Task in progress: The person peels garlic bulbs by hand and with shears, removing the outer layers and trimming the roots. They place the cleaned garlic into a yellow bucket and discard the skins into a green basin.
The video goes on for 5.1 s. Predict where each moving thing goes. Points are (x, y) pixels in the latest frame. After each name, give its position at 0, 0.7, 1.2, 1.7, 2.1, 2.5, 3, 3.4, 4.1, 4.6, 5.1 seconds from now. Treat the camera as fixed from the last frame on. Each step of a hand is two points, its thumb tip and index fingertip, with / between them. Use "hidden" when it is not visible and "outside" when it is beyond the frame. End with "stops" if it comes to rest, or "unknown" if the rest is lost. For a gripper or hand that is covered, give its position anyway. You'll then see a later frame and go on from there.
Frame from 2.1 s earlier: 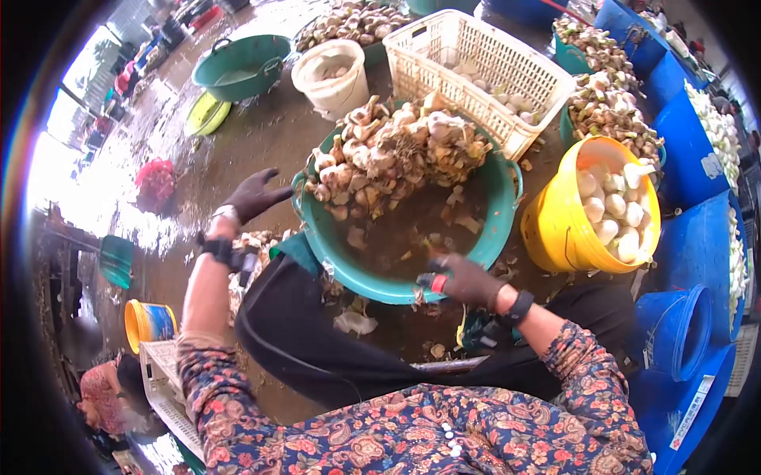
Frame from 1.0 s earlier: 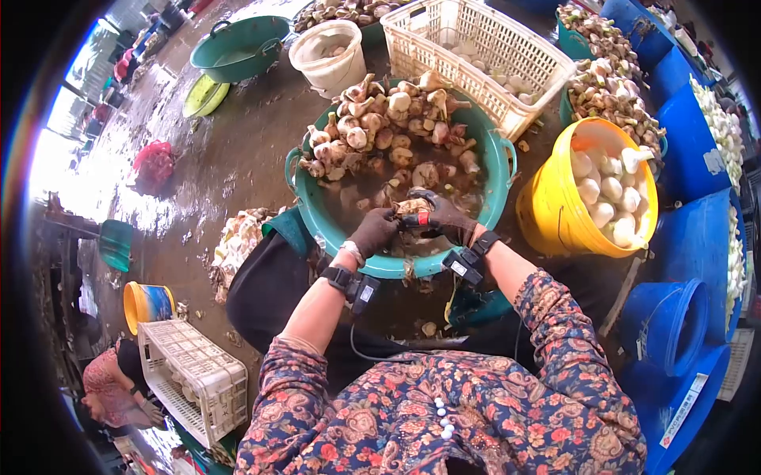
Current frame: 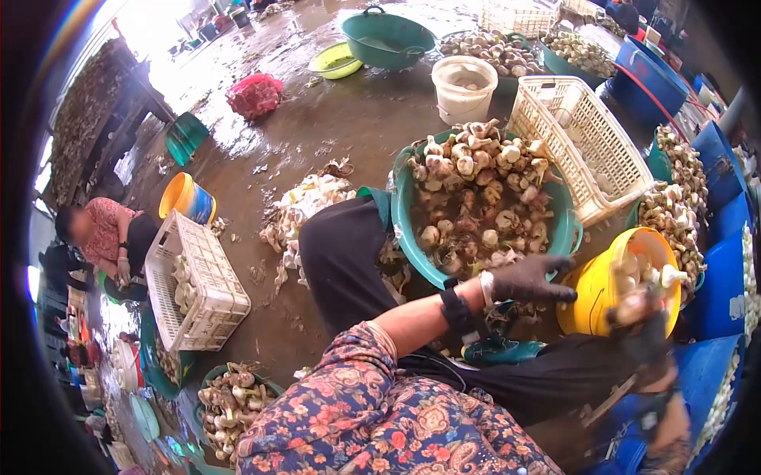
garlic bulb: (636, 304) (496, 294) (495, 287) (507, 293) (505, 292) (516, 283) (520, 284) (519, 282) (521, 284) (520, 284) (517, 295)
small red and black shears: hidden (499, 299) (508, 293) (513, 294) (507, 289) (521, 303) (532, 285) (519, 285) (528, 282) (534, 278) (520, 285)
left hand: (570, 297)/(569, 264) (496, 321)/(496, 267) (502, 305)/(501, 275) (501, 295)/(499, 286) (499, 297)/(503, 267) (490, 274)/(494, 273) (486, 299)/(487, 294) (505, 288)/(508, 274) (497, 289)/(497, 276) (473, 331)/(468, 324) (502, 294)/(503, 288)
right hand: (658, 287)/(645, 288) (497, 288)/(501, 296) (502, 288)/(497, 296) (513, 284)/(500, 296) (507, 277)/(492, 287) (512, 297)/(508, 273) (532, 274)/(527, 274) (513, 278)/(517, 270) (523, 270)/(523, 280) (533, 268)/(531, 279) (517, 276)/(514, 280)

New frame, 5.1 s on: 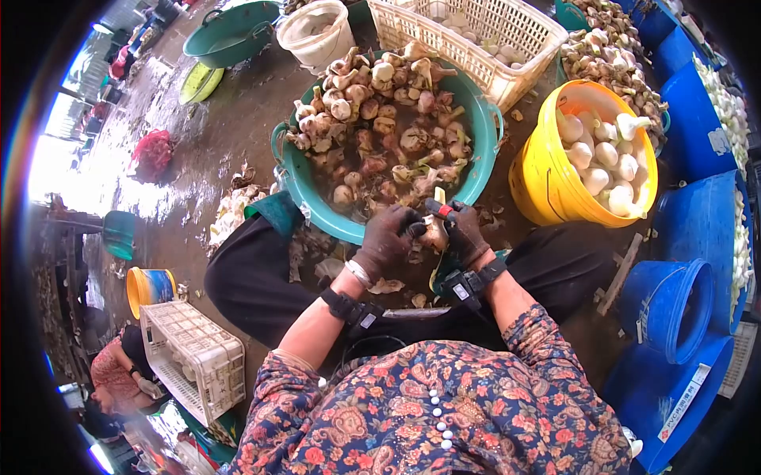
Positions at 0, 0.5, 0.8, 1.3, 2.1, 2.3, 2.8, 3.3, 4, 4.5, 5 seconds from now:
garlic bulb: (433, 229) (449, 195) (426, 217) (433, 218) (575, 127) stops
large garlic bulb: hidden hidden hidden hidden hidden hidden (406, 206) (428, 200) (412, 210) (424, 216) (426, 212)
small red and black shears: (441, 210) (476, 194) (452, 205) (456, 207) (485, 183) (472, 187) (462, 190) (458, 199) (445, 208) stops
left hand: (422, 231)/(420, 224) (386, 277)/(370, 268) (425, 210)/(429, 224) (411, 235)/(402, 225) (438, 198)/(417, 174) (430, 193)/(423, 178) (407, 212)/(399, 213) (437, 210)/(430, 203) (422, 221)/(420, 202) (414, 213)/(411, 206) (410, 209)/(406, 195)
right hand: (432, 203)/(432, 208) (466, 185)/(453, 188) (442, 199)/(435, 206) (442, 198)/(424, 208) (486, 165)/(452, 182) (473, 169)/(453, 188) (457, 176)/(446, 195) (453, 187)/(451, 200) (436, 195)/(422, 212) (428, 198)/(410, 206) (440, 191)/(416, 201)

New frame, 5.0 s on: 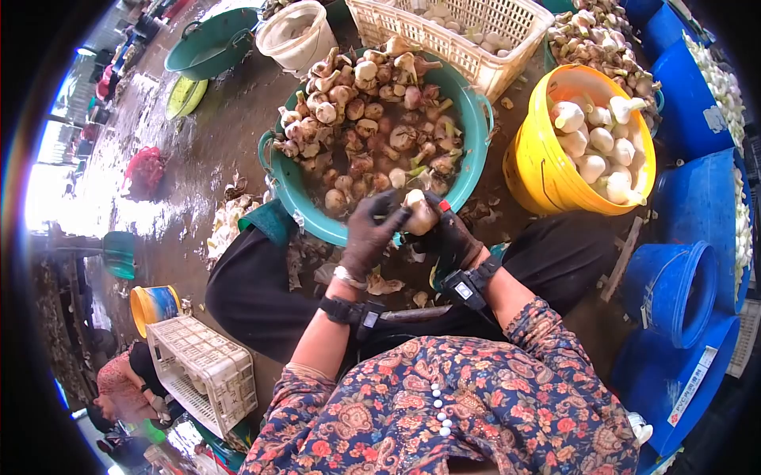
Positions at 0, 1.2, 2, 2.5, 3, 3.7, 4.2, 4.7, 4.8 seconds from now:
large garlic bulb: (419, 214) (404, 226) (414, 225) (403, 222) (416, 211) (410, 219) (410, 218) (418, 208) (416, 210)
small red and black shears: (441, 204) (419, 224) (420, 223) (431, 221) (451, 209) (427, 222) (432, 218) (454, 201) (452, 202)
left hand: (402, 212)/(397, 198) (411, 248)/(401, 208) (404, 234)/(400, 223) (378, 218)/(384, 217) (357, 220)/(345, 211) (394, 226)/(385, 213) (384, 212)/(380, 203) (374, 246)/(369, 241) (386, 225)/(374, 201)
right hand: (431, 192)/(408, 203) (407, 216)/(413, 210) (406, 219)/(403, 214) (415, 218)/(404, 201) (439, 198)/(410, 197) (411, 220)/(402, 212) (417, 217)/(407, 207) (448, 198)/(420, 191) (441, 195)/(419, 192)

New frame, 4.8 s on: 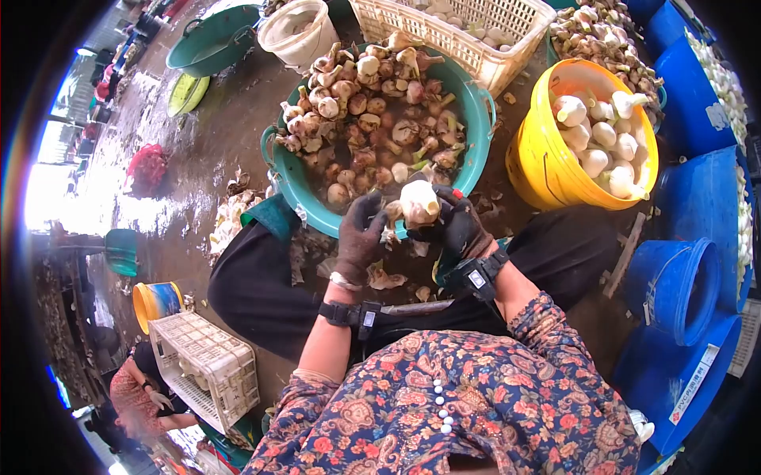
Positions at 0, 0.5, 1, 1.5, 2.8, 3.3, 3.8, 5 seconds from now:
large garlic bulb: (419, 203) (420, 208) (419, 204) (417, 200) (396, 222) (406, 220) (385, 203) (407, 205)
small red and black shears: (454, 195) (447, 197) (446, 196) (447, 196) (431, 208) (418, 224) (442, 205) (441, 210)
left hand: (388, 219)/(377, 194) (418, 243)/(409, 241) (415, 224)/(408, 196) (412, 218)/(398, 204) (403, 243)/(399, 207) (396, 222)/(391, 206) (365, 211)/(365, 201) (385, 210)/(384, 203)
right hand: (444, 188)/(422, 185) (430, 190)/(410, 199) (433, 191)/(412, 197) (437, 186)/(415, 188) (417, 204)/(413, 217) (405, 213)/(400, 213) (422, 197)/(401, 202) (425, 200)/(405, 199)

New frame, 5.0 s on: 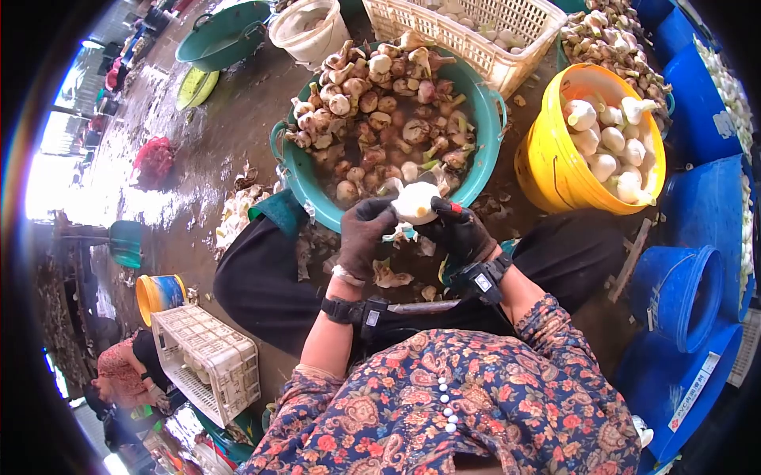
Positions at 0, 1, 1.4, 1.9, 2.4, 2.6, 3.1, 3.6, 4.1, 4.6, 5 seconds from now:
large garlic bulb: (417, 203) (424, 201) (424, 203) (423, 205) (437, 201) (421, 208) (425, 209) (442, 196) (610, 139) stops
small red and black shears: (452, 209) (453, 202) (443, 207) (444, 207) (460, 200) (447, 202) (452, 198) (472, 190) (463, 183) (443, 201) (428, 219)
left hand: (396, 208)/(394, 201) (380, 216)/(374, 202) (430, 221)/(414, 205) (416, 220)/(405, 220) (342, 216)/(355, 208) (395, 211)/(392, 205) (418, 233)/(412, 215) (438, 282)/(438, 270) (393, 187)/(385, 185) (433, 226)/(423, 195) (420, 237)/(409, 211)
right hand: (436, 199)/(415, 197) (442, 191)/(432, 202) (439, 200)/(446, 207) (439, 192)/(442, 210) (441, 197)/(430, 195) (432, 198)/(423, 205) (448, 185)/(437, 201) (472, 178)/(455, 185) (464, 163)/(445, 183) (431, 193)/(418, 206) (418, 212)/(426, 217)

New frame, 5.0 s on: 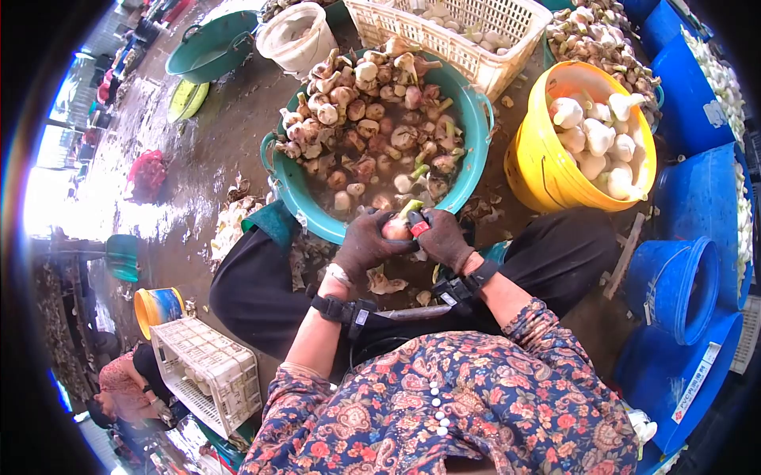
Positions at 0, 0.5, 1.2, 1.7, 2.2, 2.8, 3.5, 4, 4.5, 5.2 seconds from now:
garlic bulb with green stem: (398, 227) (404, 224) (398, 227) (428, 211) (620, 151) stops
pinkish garlic bulb: hidden hidden hidden hidden hidden (403, 212) (396, 218) (411, 212) (413, 214) (418, 220)
small red and black shears: (417, 226) (423, 218) (410, 241) (452, 195) (441, 202) (429, 211) (424, 222) (436, 206) (423, 219) (438, 209)
left hand: (409, 244)/(399, 218) (411, 228)/(399, 204) (370, 217)/(381, 221) (378, 294)/(374, 284) (395, 207)/(384, 189) (420, 228)/(411, 198) (412, 234)/(400, 204) (385, 208)/(390, 207) (405, 222)/(400, 217) (404, 230)/(404, 215)
right hand: (408, 219)/(416, 223) (407, 225)/(406, 228) (404, 240)/(388, 215) (442, 190)/(431, 188) (484, 164)/(463, 159) (426, 208)/(426, 208) (412, 217)/(414, 218) (419, 202)/(405, 199) (410, 210)/(411, 196) (408, 241)/(400, 207)

